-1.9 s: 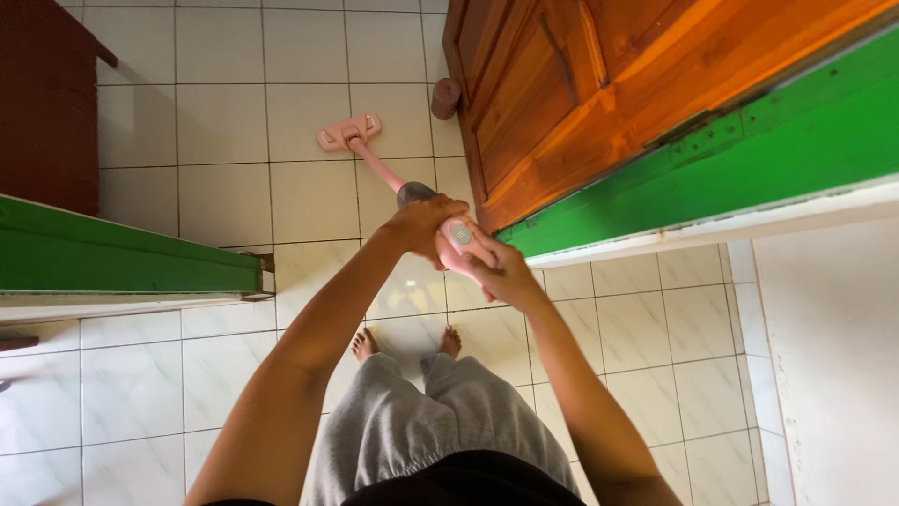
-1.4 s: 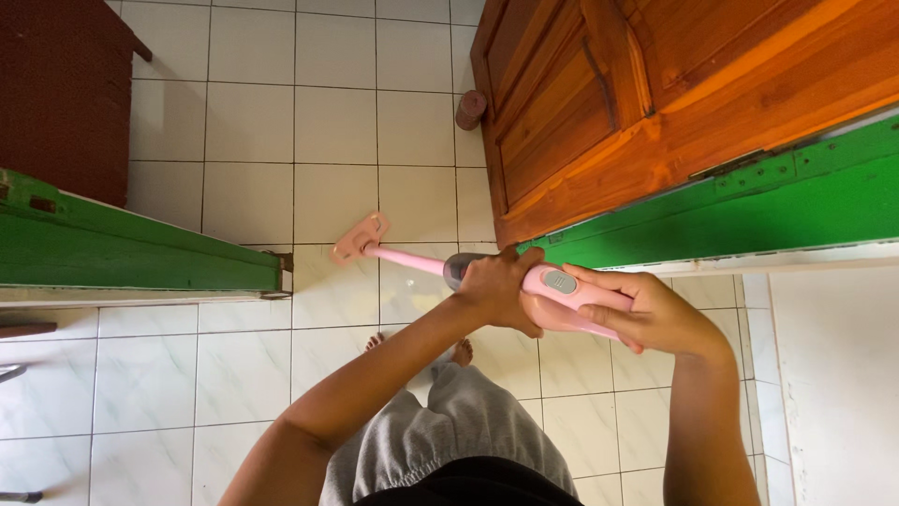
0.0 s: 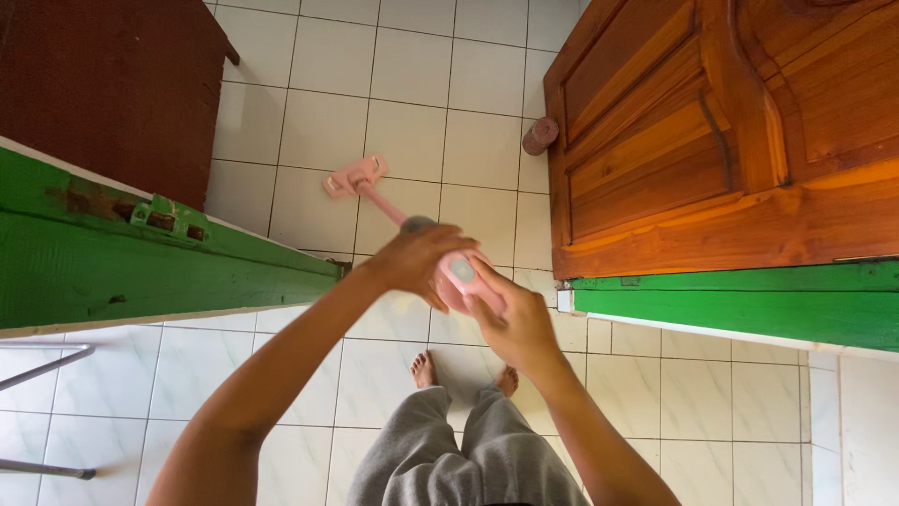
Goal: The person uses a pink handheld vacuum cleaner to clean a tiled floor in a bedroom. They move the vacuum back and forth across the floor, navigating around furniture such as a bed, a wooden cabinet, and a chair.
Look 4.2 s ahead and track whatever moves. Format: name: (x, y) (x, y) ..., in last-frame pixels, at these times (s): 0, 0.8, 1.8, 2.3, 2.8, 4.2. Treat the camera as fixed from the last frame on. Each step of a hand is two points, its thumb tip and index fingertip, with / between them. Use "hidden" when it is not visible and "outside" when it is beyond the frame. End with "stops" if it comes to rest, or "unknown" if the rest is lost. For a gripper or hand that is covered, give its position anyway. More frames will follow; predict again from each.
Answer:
pink stick vacuum cleaner: (420, 231) (434, 221) (475, 321) (600, 504) (550, 290) (645, 347)
left hand: (443, 311)/(477, 244) (446, 302)/(451, 226) (479, 383)/(501, 309) outside/(638, 466) (536, 341)/(542, 283) (610, 422)/(621, 358)
right hand: (468, 299)/(475, 258) (490, 285)/(493, 251) (521, 414)/(526, 362) outside (578, 366)/(608, 318) (682, 446)/(734, 410)

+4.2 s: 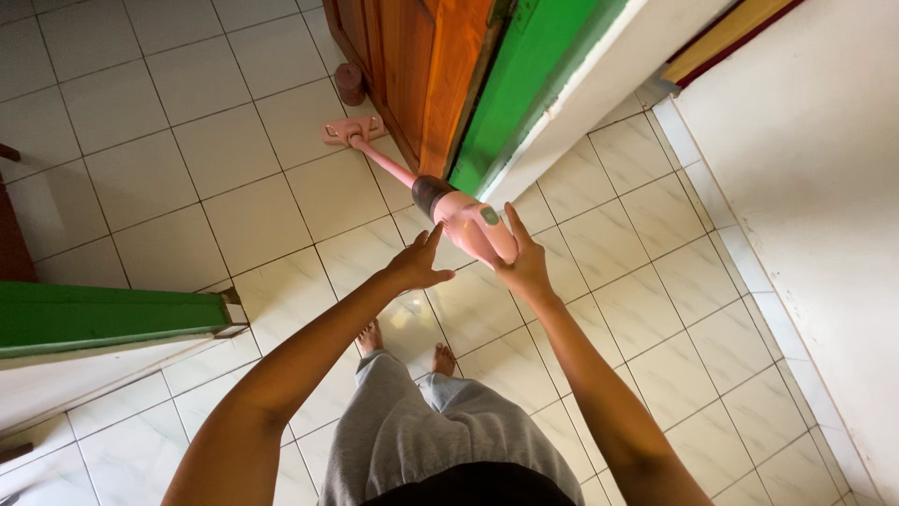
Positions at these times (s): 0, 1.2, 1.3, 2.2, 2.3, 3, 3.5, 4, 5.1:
pink stick vacuum cleaner: (433, 195) (462, 289) (469, 306) (435, 390) (432, 383) (463, 412) (375, 459) (386, 488) outside
left hand: (453, 279)/(439, 220) (488, 341)/(505, 294) (500, 354)/(509, 301) (484, 399)/(467, 352) (485, 393)/(466, 348) (524, 370)/(469, 345) (433, 421)/(387, 409) (448, 419)/(393, 407) outside
right hand: (493, 259)/(511, 203) (542, 390)/(532, 323) (557, 406)/(543, 333) (553, 460)/(502, 402) (562, 445)/(507, 382) (601, 400)/(506, 375) (491, 441)/(420, 422) (495, 470)/(408, 446) outside

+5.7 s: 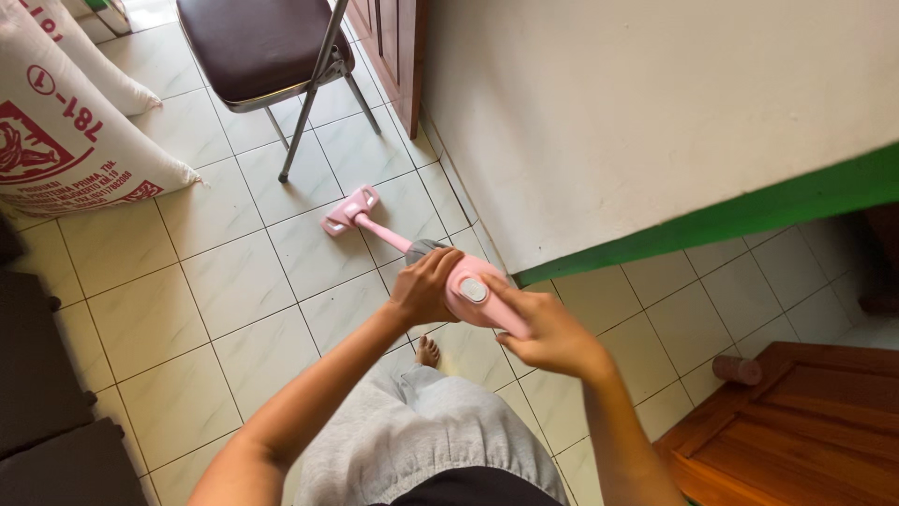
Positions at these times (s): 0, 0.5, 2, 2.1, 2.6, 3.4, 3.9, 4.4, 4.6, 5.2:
pink stick vacuum cleaner: (424, 256) (367, 174) (364, 138) (358, 129) (346, 139) (398, 226) (403, 274) (217, 249) (172, 237) (48, 217)
left hand: (467, 309)/(458, 252) (391, 234)/(398, 193) (409, 209)/(424, 171) (406, 201)/(422, 165) (380, 196)/(396, 165) (447, 267)/(458, 238) (481, 285)/(482, 253) (303, 276)/(303, 244) (252, 271)/(252, 241) (155, 232)/(160, 225)
right hand: (498, 337)/(481, 268) (401, 265)/(405, 209) (402, 211)/(422, 182) (394, 195)/(417, 150) (373, 200)/(387, 168) (445, 282)/(451, 242) (491, 302)/(482, 256) (256, 294)/(248, 241) (203, 294)/(211, 246) (48, 280)/(84, 220)

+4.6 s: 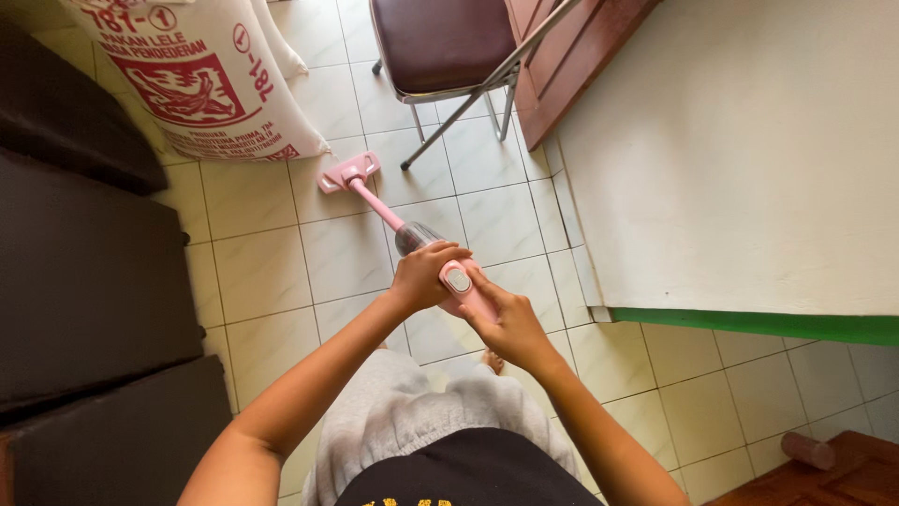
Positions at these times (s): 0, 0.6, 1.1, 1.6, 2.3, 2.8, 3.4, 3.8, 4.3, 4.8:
pink stick vacuum cleaner: (417, 242) (349, 211) (324, 79) outside outside outside outside outside outside outside
left hand: (460, 282)/(467, 255) (420, 239)/(419, 232) (390, 106)/(385, 101) (409, 20)/(405, 21) outside outside outside outside outside outside
right hand: (463, 308)/(469, 263) (385, 281)/(403, 228) (354, 118)/(354, 71) (385, 14)/outside outside outside outside outside outside outside

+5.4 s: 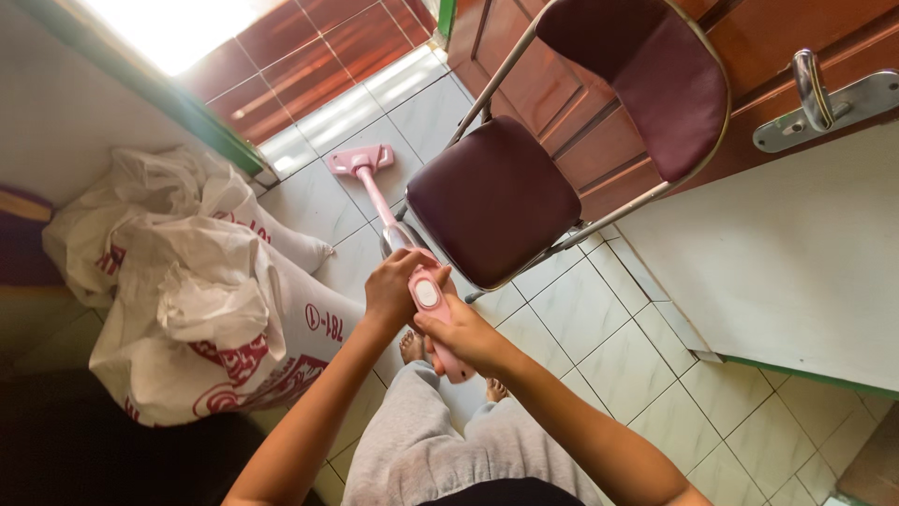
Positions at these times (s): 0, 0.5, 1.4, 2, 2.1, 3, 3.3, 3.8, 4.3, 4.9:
pink stick vacuum cleaner: (400, 243) (428, 293) (537, 435) outside outside outside outside outside outside outside
left hand: (447, 270)/(431, 268) (464, 315)/(444, 303) (579, 449)/(560, 421) outside outside outside outside outside outside outside
right hand: (419, 318)/(419, 309) (446, 359)/(448, 353) outside/(598, 491) outside outside outside outside outside outside outside

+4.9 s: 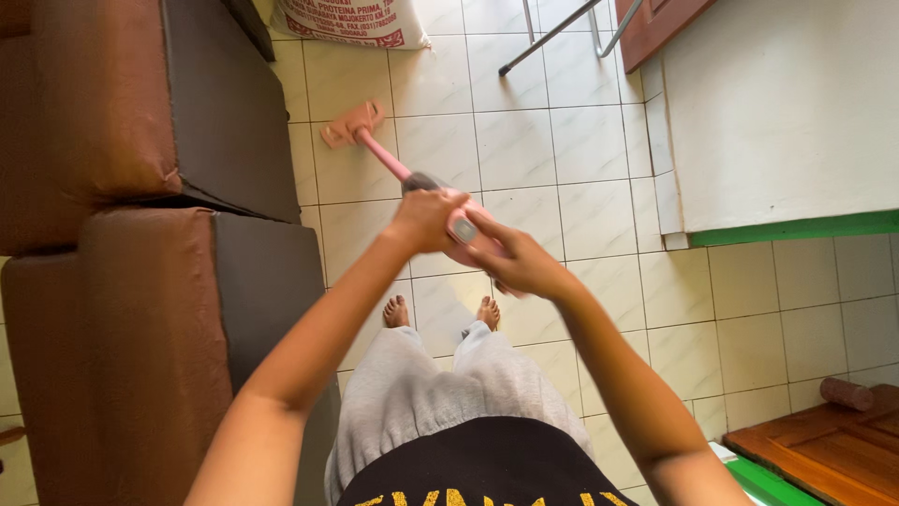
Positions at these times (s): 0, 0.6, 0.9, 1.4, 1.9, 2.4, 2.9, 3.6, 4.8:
pink stick vacuum cleaner: (424, 190) (356, 219) (381, 262) (492, 375) (489, 265) (535, 344) (555, 264) (625, 379) (769, 333)
left hand: (465, 240)/(465, 199) (397, 259)/(404, 224) (422, 309)/(426, 264) (529, 395)/(540, 378) (499, 309)/(529, 286) (569, 410)/(601, 408) (558, 321)/(589, 304) (617, 439)/(653, 429) (752, 378)/(763, 339)
right hand: (470, 254)/(465, 209) (396, 293)/(402, 245) (411, 344)/(417, 298) (538, 505)/(547, 419) (508, 353)/(542, 310) (589, 460)/(642, 418) (568, 352)/(598, 336) (658, 495)/(690, 458) (829, 420)/(849, 393)

